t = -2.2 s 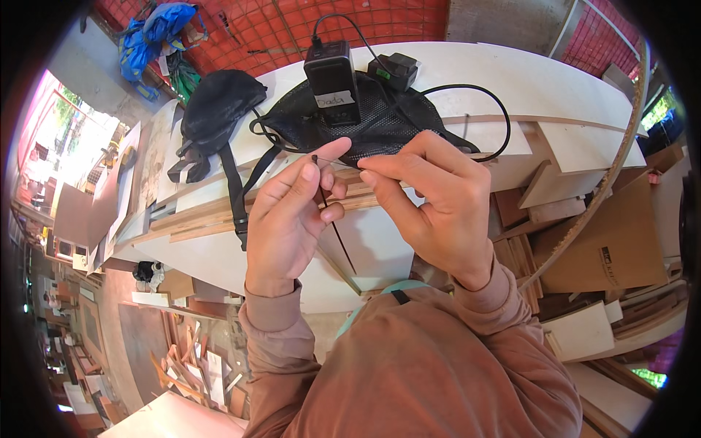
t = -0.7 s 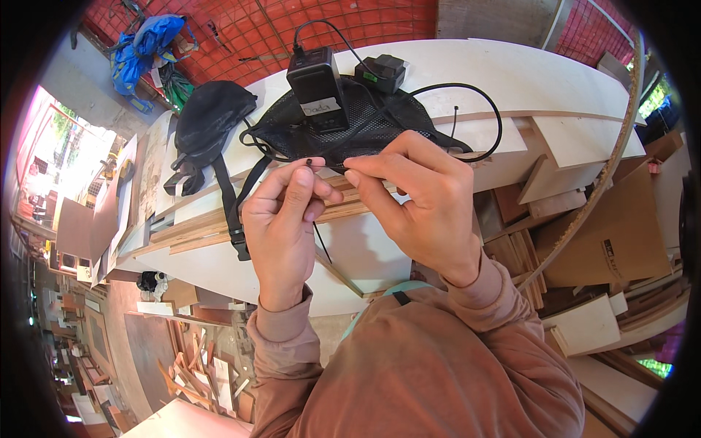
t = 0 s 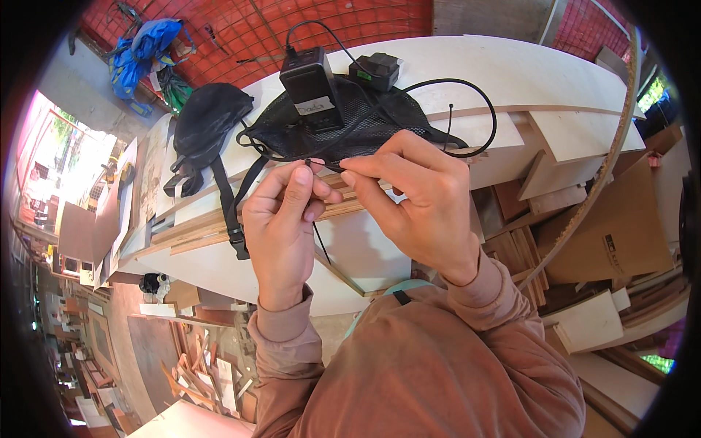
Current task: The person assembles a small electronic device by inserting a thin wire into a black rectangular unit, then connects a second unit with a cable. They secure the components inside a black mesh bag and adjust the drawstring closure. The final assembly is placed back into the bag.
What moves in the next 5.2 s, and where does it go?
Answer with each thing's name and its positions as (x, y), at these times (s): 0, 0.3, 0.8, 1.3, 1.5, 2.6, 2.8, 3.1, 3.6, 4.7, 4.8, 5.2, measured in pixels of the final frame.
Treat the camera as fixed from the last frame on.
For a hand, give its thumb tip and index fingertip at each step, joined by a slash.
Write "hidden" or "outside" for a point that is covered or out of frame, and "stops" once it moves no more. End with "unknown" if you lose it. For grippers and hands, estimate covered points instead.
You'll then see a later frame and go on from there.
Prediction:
long chain of black zip ties: (325, 165) (331, 166) (327, 178) (289, 219) (257, 229) (451, 134) (426, 157) (410, 147) (397, 173) (328, 144) (325, 144) (318, 90)
left hand: (297, 168)/(316, 163) (319, 173)/(333, 172) (319, 184)/(326, 183) (268, 233)/(272, 237) (226, 246)/(230, 248) (129, 202)/(132, 196) (258, 202)/(260, 182) (333, 176)/(327, 162) (312, 150)/(306, 136) (214, 140)/(220, 143) (236, 132)/(238, 128) (265, 115)/(264, 105)
right hand: (356, 173)/(348, 159) (352, 172)/(346, 159) (351, 180)/(341, 167) (311, 215)/(295, 201) (293, 216)/(288, 205) (498, 61)/(472, 39) (484, 71)/(462, 53) (455, 62)/(441, 52) (415, 84)/(405, 83) (382, 81)/(374, 90) (365, 83)/(361, 95) (350, 90)/(346, 98)

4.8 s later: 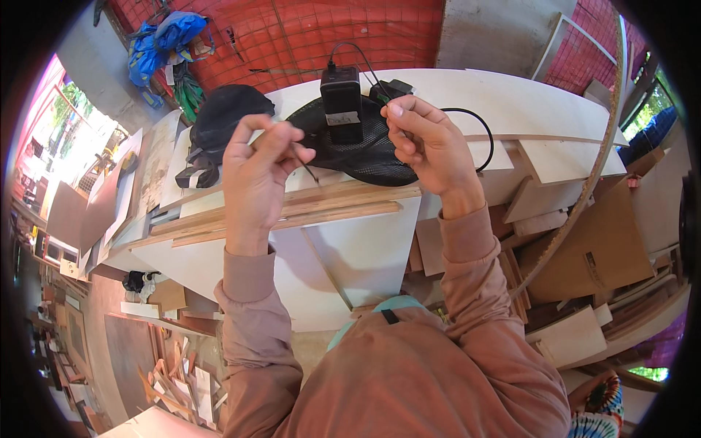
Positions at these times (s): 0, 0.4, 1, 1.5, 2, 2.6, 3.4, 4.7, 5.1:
long chain of black zip ties: (356, 151) (354, 104) (387, 149) (339, 168) (315, 179) (328, 173) (334, 192) hidden (446, 174)
short black zip tie: hidden hidden hidden (234, 172) (320, 213) (316, 213) (315, 185) hidden hidden
left hand: (278, 128)/(277, 125) (306, 118)/(302, 110) (192, 149)/(188, 151) (226, 165)/(225, 141) (287, 183)/(292, 159) (310, 182)/(312, 161) (328, 196)/(332, 193) (334, 214)/(333, 207) (249, 145)/(252, 133)
right hand: (395, 105)/(389, 114) (380, 109)/(374, 116) (400, 155)/(393, 149) (358, 171)/(349, 160) (328, 181)/(334, 171) (341, 177)/(341, 166) (343, 200)/(344, 187) (503, 36)/(490, 36) (552, 151)/(522, 132)

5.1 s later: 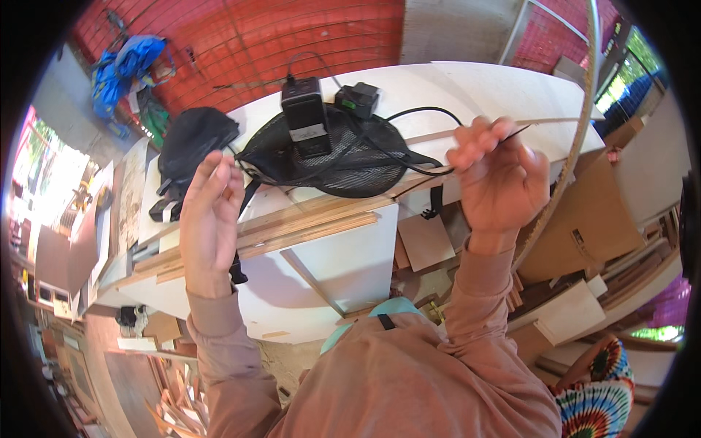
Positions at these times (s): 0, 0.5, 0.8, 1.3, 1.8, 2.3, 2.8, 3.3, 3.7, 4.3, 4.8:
black rectangular power bank with label: (307, 117) (307, 117) (327, 100) (336, 93) (318, 115) (318, 114) (313, 117) (312, 115) (305, 107) (277, 98) (281, 101)
black mesh cap with straps: (329, 153) (329, 153) (329, 153) (329, 156) (333, 162) (330, 160) (336, 162) (335, 165) (337, 166) (331, 165) (328, 164)
black power cable: (320, 57) (320, 57) (321, 47) (322, 32) (297, 65) (296, 72) (293, 74) (293, 72) (289, 62) (247, 52) (248, 56)
long chain of black zip ties: (422, 184) (273, 116) (283, 115) (286, 92) (275, 103) (260, 100) (278, 116) (335, 101) (338, 138) (329, 157) (329, 146)
left hand: (216, 171)/(218, 159) (270, 120)/(276, 120) (280, 122)/(284, 122) (287, 92)/(289, 93) (277, 105)/(282, 107) (251, 90)/(254, 84) (281, 123)/(285, 125) (317, 146)/(312, 127) (306, 133)/(306, 120) (264, 122)/(278, 110) (278, 132)/(286, 112)
right hand: (533, 147)/(500, 131) (290, 106)/(348, 69) (304, 97)/(340, 83) (325, 79)/(337, 66) (315, 114)/(314, 85) (319, 120)/(321, 85) (358, 97)/(353, 93) (347, 139)/(348, 122) (344, 158)/(344, 152) (346, 156)/(346, 151) (348, 145)/(348, 139)

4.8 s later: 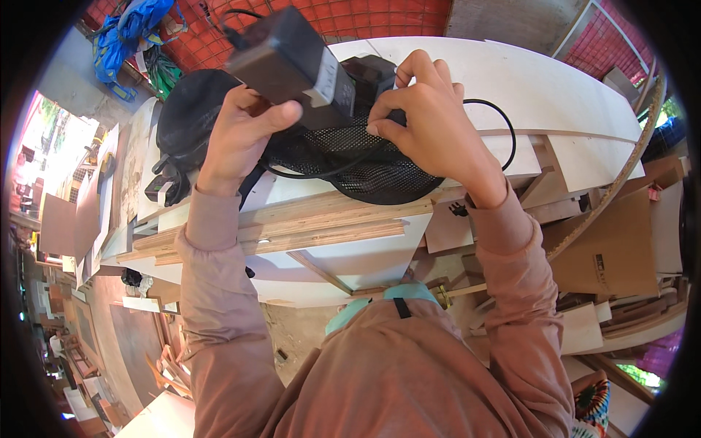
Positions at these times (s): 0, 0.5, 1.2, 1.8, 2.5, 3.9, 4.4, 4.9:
black rectangular power bank with label: (294, 71) (331, 83) (336, 92) stops
black mesh cap with straps: (353, 155) (358, 159) (367, 150) stops
black power cable: (246, 12) (313, 22) (303, 31) stops
long chain of black zip ties: (356, 126) (366, 120) (398, 59) (360, 25) (385, 29) (315, 38) stops
left hand: (289, 110)/(302, 82) (337, 119)/(334, 103) (276, 72)/(292, 66) (265, 70)/(276, 62) (264, 57)/(273, 39) (282, 50)/(273, 37) stops
right hand: (379, 128)/(380, 120) (378, 127)/(377, 122) (408, 71)/(405, 55) (388, 41)/(378, 35) (380, 31)/(377, 38) (351, 37)/(341, 32) (347, 34)/(344, 27) (346, 34)/(339, 25)

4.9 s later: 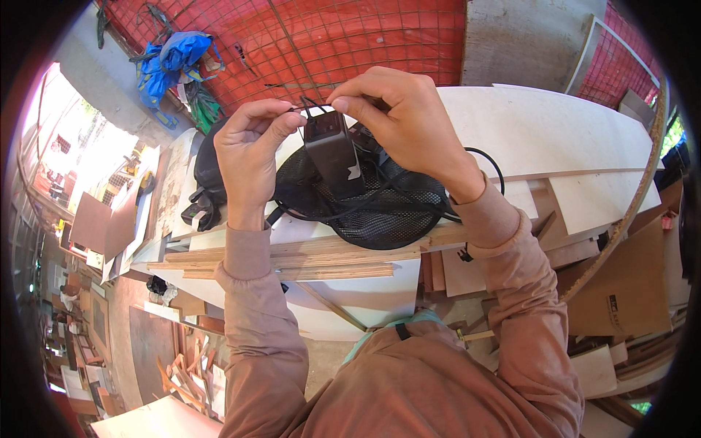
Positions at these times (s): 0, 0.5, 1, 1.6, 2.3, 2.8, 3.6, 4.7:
black rectangular power bank with label: (334, 153) (334, 153) (334, 153) (334, 153) (334, 153) (334, 153) (334, 153) (323, 141)
long chain of black zip ties: (314, 106) (302, 110) (300, 112) (297, 111) (281, 104) (285, 109) (303, 111) (263, 139)
left hand: (295, 117)/(285, 105) (292, 119)/(284, 107) (295, 117)/(288, 105) (281, 111)/(283, 101) (246, 104)/(249, 97) (234, 105)/(241, 104) (286, 122)/(285, 109) (287, 148)/(279, 150)
right hand: (340, 105)/(335, 96) (317, 106)/(317, 96) (309, 107)/(311, 99) (321, 107)/(315, 98) (297, 110)/(305, 104) (309, 112)/(315, 107) (319, 118)/(327, 117) (314, 166)/(316, 145)

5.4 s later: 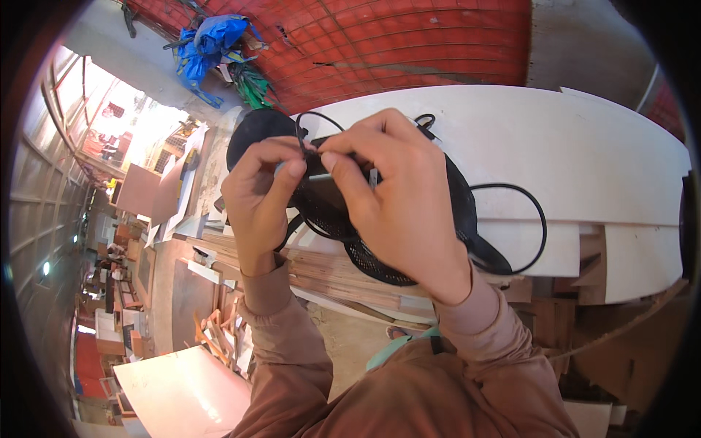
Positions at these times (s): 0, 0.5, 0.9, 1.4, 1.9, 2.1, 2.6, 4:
black rectangular power bank with label: (321, 191) (353, 183) (356, 184) (352, 188) (355, 185) (354, 185) (355, 184) (369, 179)
black power cable: (315, 114) (326, 126) (328, 115) (321, 119) (325, 113) (329, 107) (351, 102) (326, 114)
long chain of black zip ties: (303, 151) (294, 111) (303, 108) (302, 114) (300, 117) (301, 115) (303, 119) hidden
left hand: (301, 161)/(297, 155) (321, 142)/(323, 125) (324, 137)/(332, 128) (326, 148)/(326, 132) (331, 153)/(327, 149) (329, 155)/(325, 151) (329, 159)/(329, 155) (337, 121)/(358, 117)
right hand: (340, 156)/(334, 147) (335, 142)/(337, 127) (336, 146)/(347, 133) (330, 145)/(340, 134) (322, 136)/(332, 134) (322, 133)/(333, 133) (317, 81)/(330, 91) (322, 152)/(339, 140)

